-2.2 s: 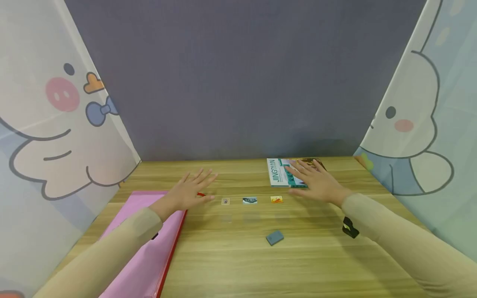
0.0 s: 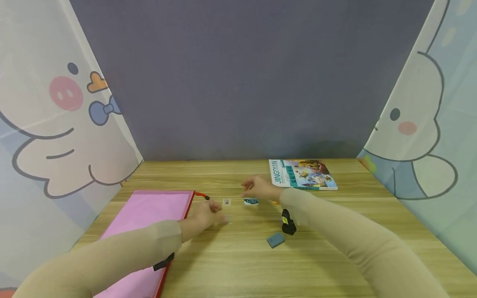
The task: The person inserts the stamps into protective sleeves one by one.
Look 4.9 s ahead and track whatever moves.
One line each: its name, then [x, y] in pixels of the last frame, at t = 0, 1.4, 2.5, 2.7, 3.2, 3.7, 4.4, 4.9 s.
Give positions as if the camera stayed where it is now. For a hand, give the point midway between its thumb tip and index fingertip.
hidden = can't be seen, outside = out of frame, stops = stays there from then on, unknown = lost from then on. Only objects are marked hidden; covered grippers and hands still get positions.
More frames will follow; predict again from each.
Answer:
small beige stamp: [227, 202] [227, 201] [226, 195] [227, 192] [233, 181] [241, 172] [248, 170] [249, 171]
small clear plastic sleeve: [228, 220] [228, 219] [225, 217] [226, 214] [227, 201] [232, 188] [236, 175] [239, 174]
left hand: [222, 218] [223, 224] [222, 219] [222, 215] [224, 204] [230, 190] [235, 179] [238, 177]
right hand: [240, 193] [226, 207] [224, 198] [225, 193] [232, 181] [241, 173] [249, 171] [250, 172]

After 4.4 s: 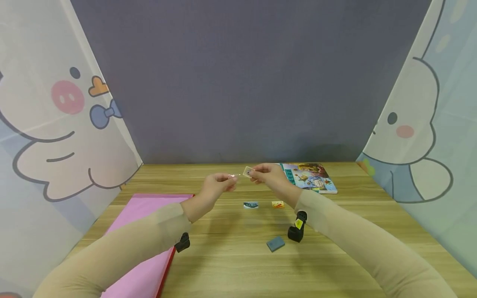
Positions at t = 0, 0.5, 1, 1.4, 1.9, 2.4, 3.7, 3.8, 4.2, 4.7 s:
small beige stamp: [248, 172] [249, 173] [248, 175] [249, 176] [250, 178] [251, 180] stops
small clear plastic sleeve: [236, 177] [239, 176] [242, 177] [245, 177] [246, 179] [248, 181] [250, 181] stops
left hand: [235, 181] [238, 180] [239, 180] [240, 180] [242, 180] [245, 180] [247, 182] stops
right hand: [249, 174] [250, 175] [250, 176] [250, 178] [251, 181] stops

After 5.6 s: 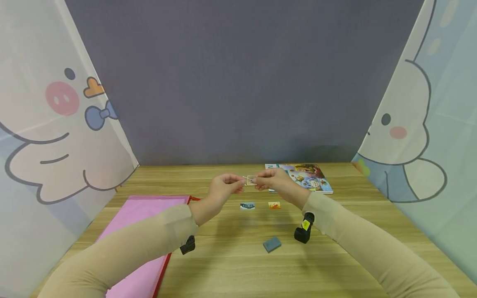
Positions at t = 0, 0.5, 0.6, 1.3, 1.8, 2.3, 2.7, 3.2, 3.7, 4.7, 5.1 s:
small beige stamp: [251, 180] [251, 181] [251, 181] [251, 182] [249, 182] [247, 181] [244, 180] [237, 178] [229, 178] [223, 197] [222, 205]
small clear plastic sleeve: [249, 180] [249, 182] [249, 181] [249, 182] [248, 182] [247, 181] [244, 180] [237, 178] [229, 178] [223, 197] [222, 205]
left hand: [244, 183] [244, 184] [245, 184] [245, 184] [244, 185] [241, 184] [238, 182] [231, 180] [222, 181] [216, 200] [214, 210]
right hand: [252, 182] [253, 183] [253, 183] [253, 184] [252, 182] [251, 178] [248, 177] [241, 176] [232, 177] [225, 197] [224, 206]

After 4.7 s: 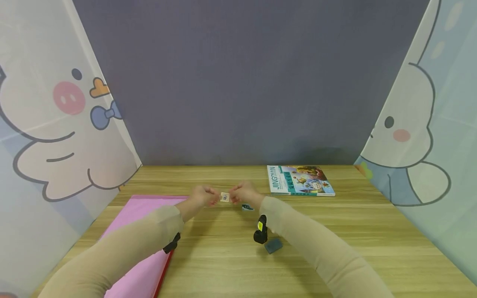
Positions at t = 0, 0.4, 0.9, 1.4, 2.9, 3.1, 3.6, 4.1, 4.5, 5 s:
small beige stamp: [225, 197] [224, 205] [223, 209] stops
small clear plastic sleeve: [225, 197] [224, 205] [223, 209] stops
left hand: [218, 201] [216, 211] [216, 214] [215, 216] [216, 214] [220, 214] [236, 221] [242, 225] stops
right hand: [227, 198] [226, 206] [226, 211] [225, 214] [230, 202] [235, 200] [249, 202] [252, 209] stops

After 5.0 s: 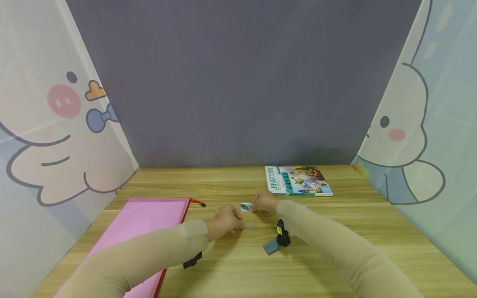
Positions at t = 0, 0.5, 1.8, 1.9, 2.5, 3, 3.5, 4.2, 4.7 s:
blue-green stamp: [247, 207] [247, 207] [251, 202] [251, 200] [252, 190] [255, 182] [257, 177] [262, 171] [264, 170]
wide clear plastic sleeve: [250, 225] [250, 225] [249, 213] [249, 212] [249, 201] [248, 194] [249, 186] [248, 177] [247, 176]
left hand: [242, 229] [243, 230] [244, 215] [244, 214] [244, 206] [243, 198] [243, 191] [242, 181] [241, 179]
right hand: [251, 212] [251, 212] [253, 206] [253, 205] [255, 193] [258, 185] [261, 178] [265, 171] [267, 171]

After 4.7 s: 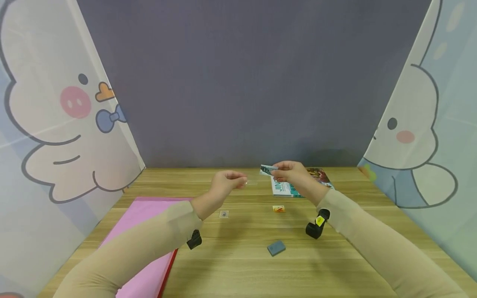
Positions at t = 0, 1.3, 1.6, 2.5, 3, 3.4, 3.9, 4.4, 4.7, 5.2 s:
blue-green stamp: [268, 171] [265, 173] [263, 174] [262, 174] [260, 175] [259, 176] [259, 177] [257, 177] stops
right hand: [272, 172] [269, 176] [267, 178] [265, 179] stops

